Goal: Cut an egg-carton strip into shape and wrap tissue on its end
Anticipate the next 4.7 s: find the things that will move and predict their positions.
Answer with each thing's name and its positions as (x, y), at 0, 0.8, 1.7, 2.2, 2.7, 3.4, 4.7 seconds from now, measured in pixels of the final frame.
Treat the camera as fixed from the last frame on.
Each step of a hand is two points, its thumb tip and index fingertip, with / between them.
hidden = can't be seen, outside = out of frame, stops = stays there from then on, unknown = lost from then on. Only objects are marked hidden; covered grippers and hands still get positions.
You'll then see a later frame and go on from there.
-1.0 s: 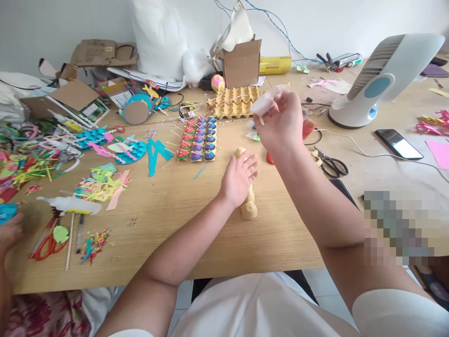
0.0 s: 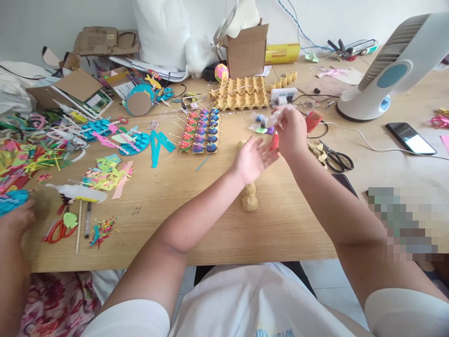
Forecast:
small clear plastic packet with white contents: (276, 117) (263, 156) (261, 157) (261, 157) (261, 157) (264, 151) (250, 158)
left hand: (256, 133)/(268, 136) (202, 147)/(219, 134) (313, 156)/(322, 150) (288, 160)/(324, 163) (247, 146)/(252, 147) (236, 161)/(236, 155) (248, 168)/(248, 171)
right hand: (281, 106)/(282, 118) (267, 156)/(272, 161) (333, 131)/(322, 124) (336, 107)/(309, 96) (270, 148)/(268, 148) (264, 160)/(267, 147) (250, 169)/(253, 172)

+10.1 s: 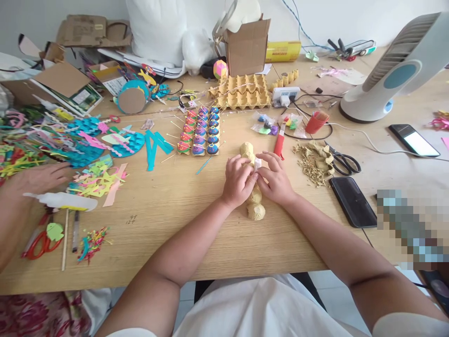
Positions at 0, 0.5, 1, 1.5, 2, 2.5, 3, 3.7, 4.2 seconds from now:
right hand: (257, 175)/(254, 177) (254, 176)/(256, 178) (256, 174)/(254, 178) (256, 174)/(255, 180) (256, 175)/(257, 181) (255, 173)/(256, 179) (257, 172)/(259, 181) (255, 175)/(260, 185) (255, 173)/(262, 185)

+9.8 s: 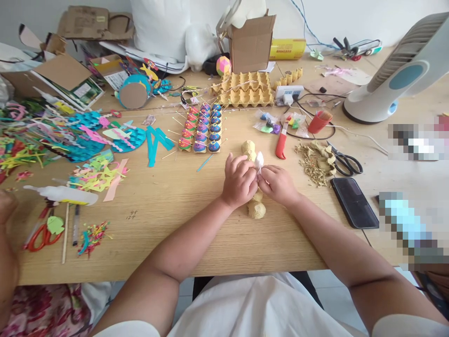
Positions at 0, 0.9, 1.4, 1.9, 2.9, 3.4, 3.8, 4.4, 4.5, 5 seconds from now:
small clear plastic packet with white contents: (259, 162) (261, 160) (257, 163) (259, 165) (257, 167) (262, 170) (262, 172) (261, 167) stops
left hand: (255, 176)/(255, 177) (255, 174)/(256, 175) (255, 175)/(255, 178) (262, 177)/(257, 177) (262, 177)/(254, 183) (262, 171)/(255, 183) (262, 169)/(254, 181) (262, 168)/(254, 181) (263, 170)/(254, 181) (260, 175)/(256, 184)

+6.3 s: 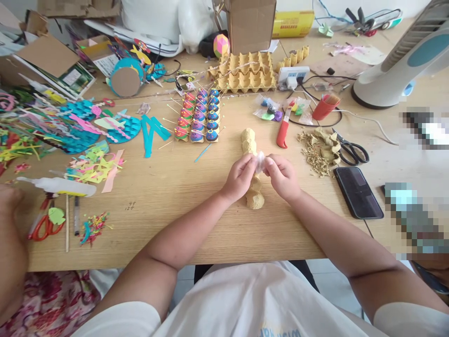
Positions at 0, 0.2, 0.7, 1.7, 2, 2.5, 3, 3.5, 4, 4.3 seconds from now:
small clear plastic packet with white contents: (260, 162) (252, 157) (259, 157) (260, 157) (261, 159) stops
left hand: (257, 155)/(254, 169) (247, 148)/(249, 162) (245, 149)/(243, 153) (251, 154)/(255, 153) (254, 160)/(259, 159) (251, 162)/(256, 164) (255, 161)/(258, 158) stops
right hand: (265, 158)/(267, 171) (255, 171)/(259, 147) (255, 164)/(255, 148) (257, 163)/(256, 149) (264, 163)/(257, 152) (264, 165)/(258, 154) (264, 165)/(259, 154) (264, 152)/(266, 148) (264, 152)/(263, 152) (265, 149)/(265, 157)

